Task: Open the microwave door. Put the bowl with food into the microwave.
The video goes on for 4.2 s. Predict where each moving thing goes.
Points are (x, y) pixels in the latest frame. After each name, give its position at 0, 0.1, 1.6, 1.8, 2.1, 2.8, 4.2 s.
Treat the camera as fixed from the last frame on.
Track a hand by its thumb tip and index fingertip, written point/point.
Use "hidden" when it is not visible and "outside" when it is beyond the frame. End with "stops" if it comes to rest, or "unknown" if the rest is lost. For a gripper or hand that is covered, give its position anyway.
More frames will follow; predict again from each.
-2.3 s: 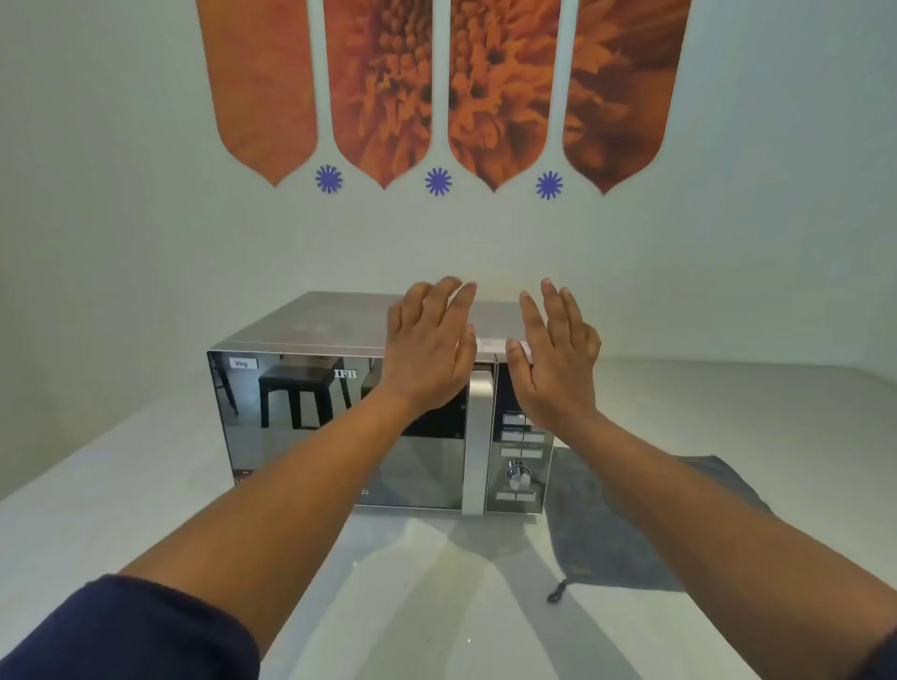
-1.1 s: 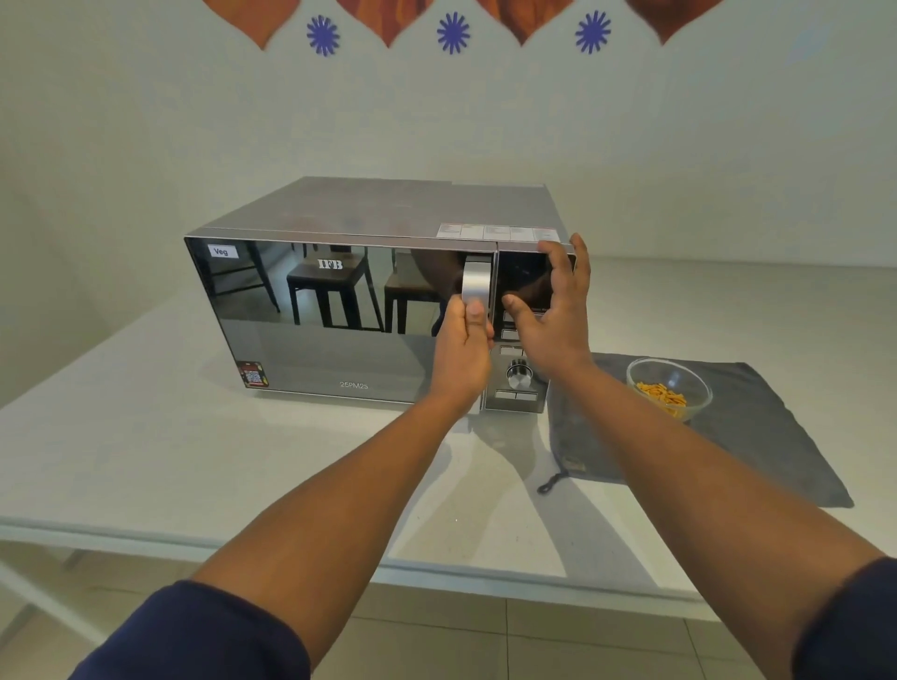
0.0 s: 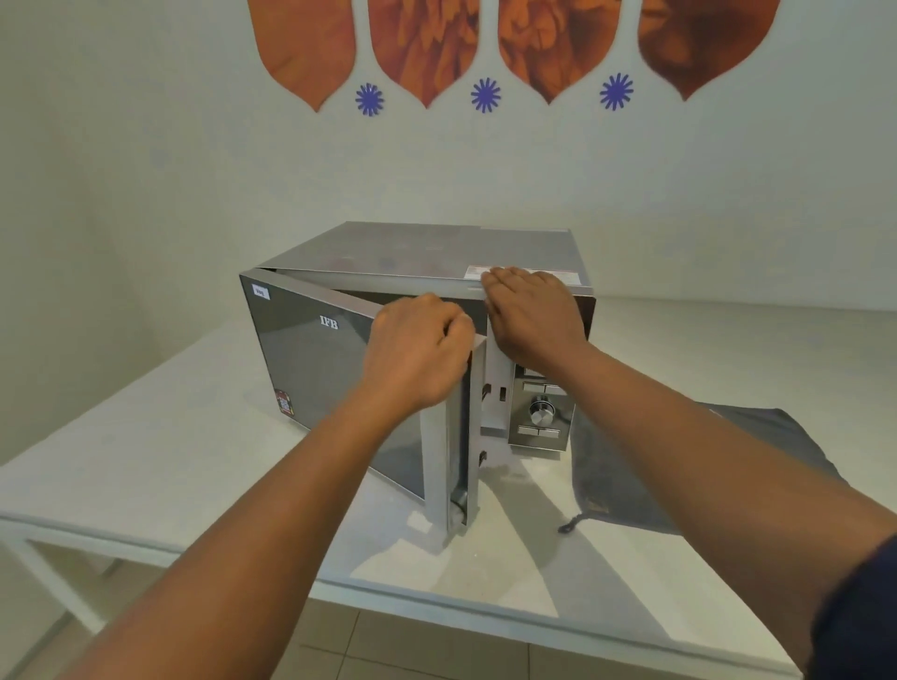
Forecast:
mirrored microwave door: (356, 391) (354, 394) (154, 445) (145, 446) (142, 447) (168, 417) (168, 417)
glass bowl of yellow food: (688, 428) (688, 428) (688, 428) (688, 428) (688, 428) (688, 428) (678, 454)
left hand: (462, 313)/(457, 349) (447, 310)/(441, 344) (211, 319)/(216, 310) (203, 316)/(214, 315) (198, 315)/(211, 317) (443, 297)/(455, 260) (646, 419)/(650, 411)
right hand: (494, 303)/(492, 275) (488, 309)/(477, 271) (466, 305)/(474, 280) (464, 303)/(473, 280) (463, 301)/(472, 276) (538, 306)/(547, 261) (722, 449)/(720, 440)

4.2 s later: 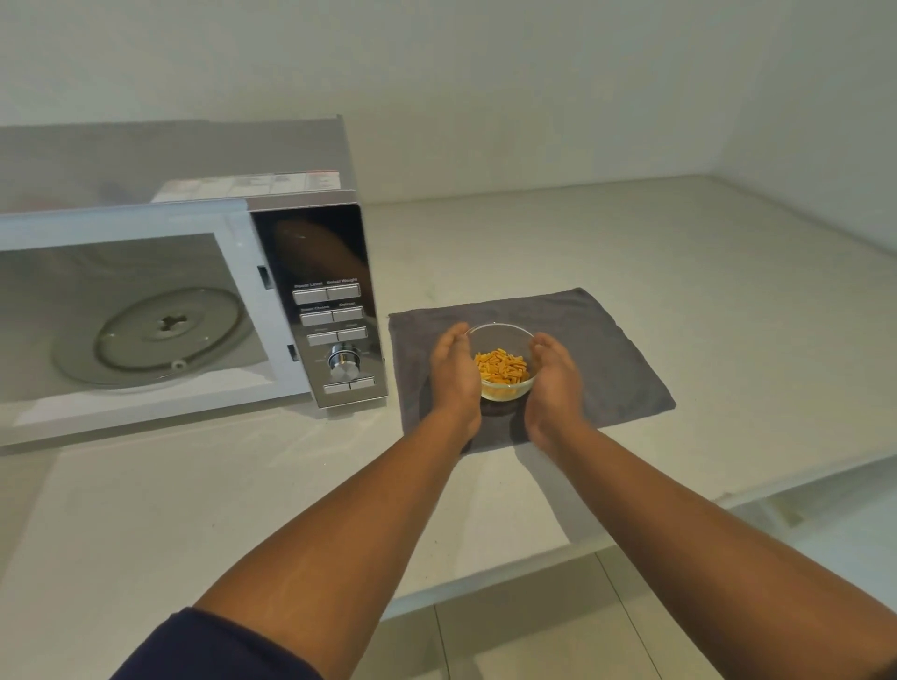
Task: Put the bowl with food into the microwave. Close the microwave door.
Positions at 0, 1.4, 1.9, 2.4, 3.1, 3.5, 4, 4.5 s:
glass bowl of yellow food: (500, 363) (150, 333) (161, 309) (162, 309) (136, 315) stops
left hand: (464, 336)/(468, 325) (88, 318)/(101, 303) (109, 279)/(122, 274) (102, 284)/(114, 277) (30, 317)/(30, 288) outside outside outside
right hand: (536, 348)/(534, 337) (179, 313)/(169, 314) (183, 284)/(167, 285) (183, 286)/(166, 279) (131, 326)/(103, 311) (124, 285)/(107, 261) (219, 267)/(225, 208) (211, 259)/(227, 215)

